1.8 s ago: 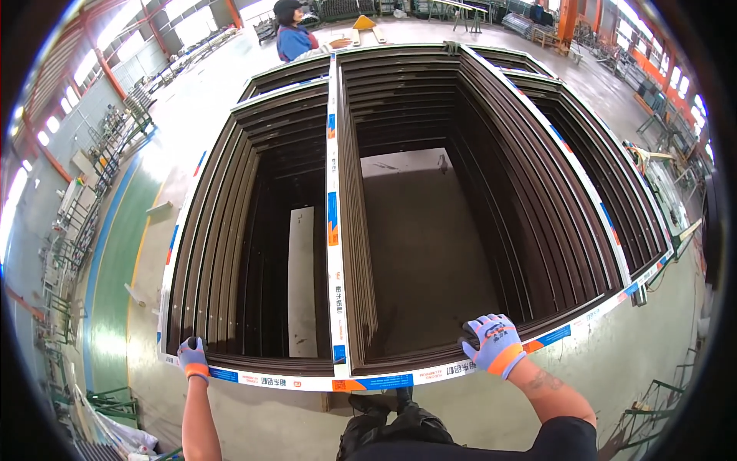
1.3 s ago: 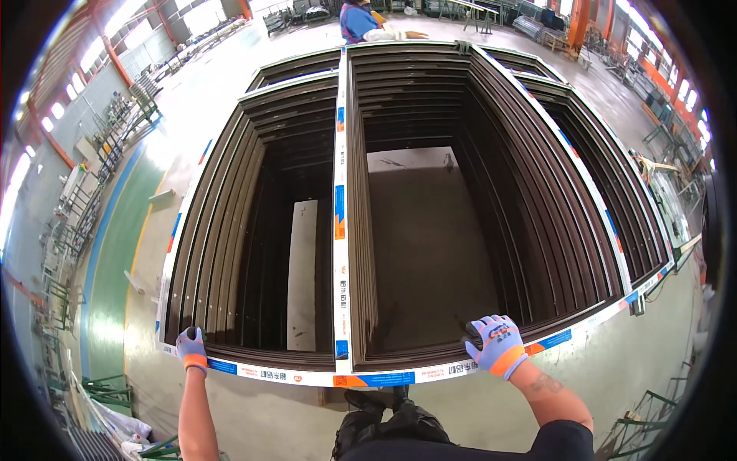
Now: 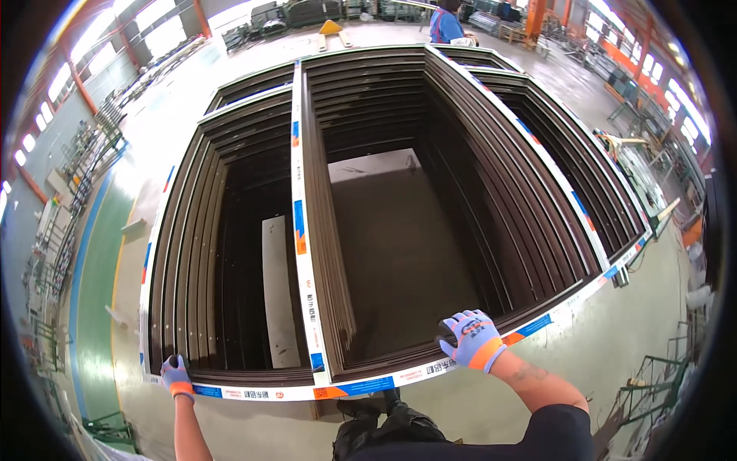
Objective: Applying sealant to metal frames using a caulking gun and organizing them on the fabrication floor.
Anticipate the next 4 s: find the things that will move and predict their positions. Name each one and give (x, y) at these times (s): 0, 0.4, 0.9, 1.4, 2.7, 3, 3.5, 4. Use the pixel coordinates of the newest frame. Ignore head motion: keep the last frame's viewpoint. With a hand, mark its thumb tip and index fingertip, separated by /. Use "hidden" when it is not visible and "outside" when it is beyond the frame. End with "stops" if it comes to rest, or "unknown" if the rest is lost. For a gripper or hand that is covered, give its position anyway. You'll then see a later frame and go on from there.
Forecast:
large dark metal window frame with white protective tape: (368, 210) (374, 207) (383, 207) (383, 209) (371, 206) (371, 208) (367, 213) (358, 205)
right hand: (441, 341)/(448, 324) (437, 342)/(445, 327) (439, 342)/(446, 327) (438, 342)/(446, 327) (442, 343)/(449, 324) (442, 343)/(449, 324) (445, 378)/(438, 344) (421, 382)/(422, 340)

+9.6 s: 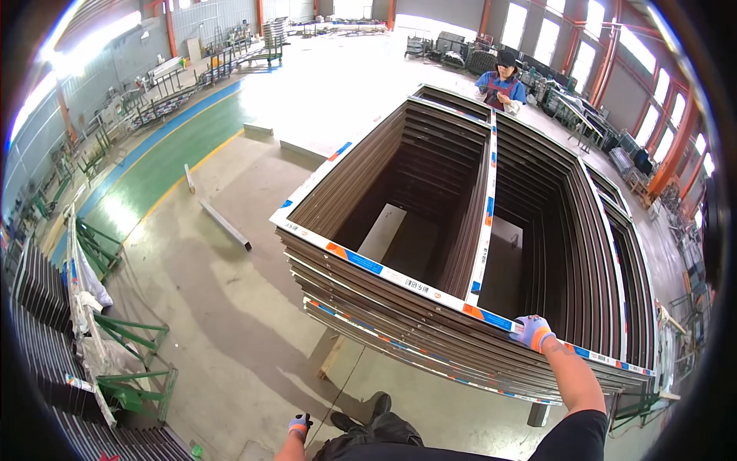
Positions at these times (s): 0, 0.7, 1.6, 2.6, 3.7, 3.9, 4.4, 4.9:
left hand: (307, 412)/(309, 415) (307, 413)/(309, 415) (308, 412)/(308, 413) (303, 408)/(305, 410) (298, 408)/(303, 410) (298, 409)/(302, 410) (300, 415)/(301, 415) (289, 421)/(290, 422)

